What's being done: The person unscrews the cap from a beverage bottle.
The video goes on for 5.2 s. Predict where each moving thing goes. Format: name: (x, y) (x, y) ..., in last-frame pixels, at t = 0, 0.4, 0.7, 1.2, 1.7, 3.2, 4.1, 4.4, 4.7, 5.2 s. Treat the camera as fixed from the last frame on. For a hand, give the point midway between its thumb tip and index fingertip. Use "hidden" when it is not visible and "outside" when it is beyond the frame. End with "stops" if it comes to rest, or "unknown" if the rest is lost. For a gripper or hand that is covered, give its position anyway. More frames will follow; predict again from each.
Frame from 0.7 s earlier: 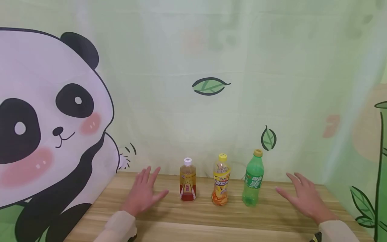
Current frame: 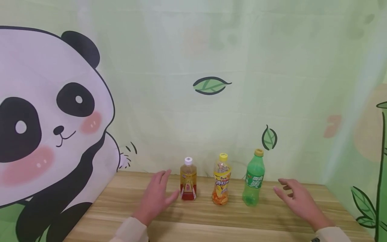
left hand: (175, 176) (185, 181) (193, 184) (203, 187) (209, 184) (219, 177) (222, 178) stops
right hand: (267, 178) (260, 178) (252, 178) (238, 173) (227, 166) (220, 154) (218, 154) stops

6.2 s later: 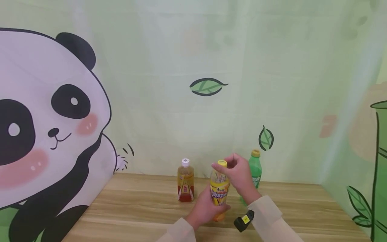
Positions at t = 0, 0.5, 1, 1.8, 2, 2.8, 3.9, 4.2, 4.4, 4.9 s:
yellow-labeled iced tea bottle: (220, 191) (222, 196) (223, 202) stops
yellow bottle cap: (222, 163) (224, 167) (226, 171) stops
left hand: (223, 188) (224, 193) (226, 198) stops
right hand: (214, 160) (216, 165) (217, 169) stops

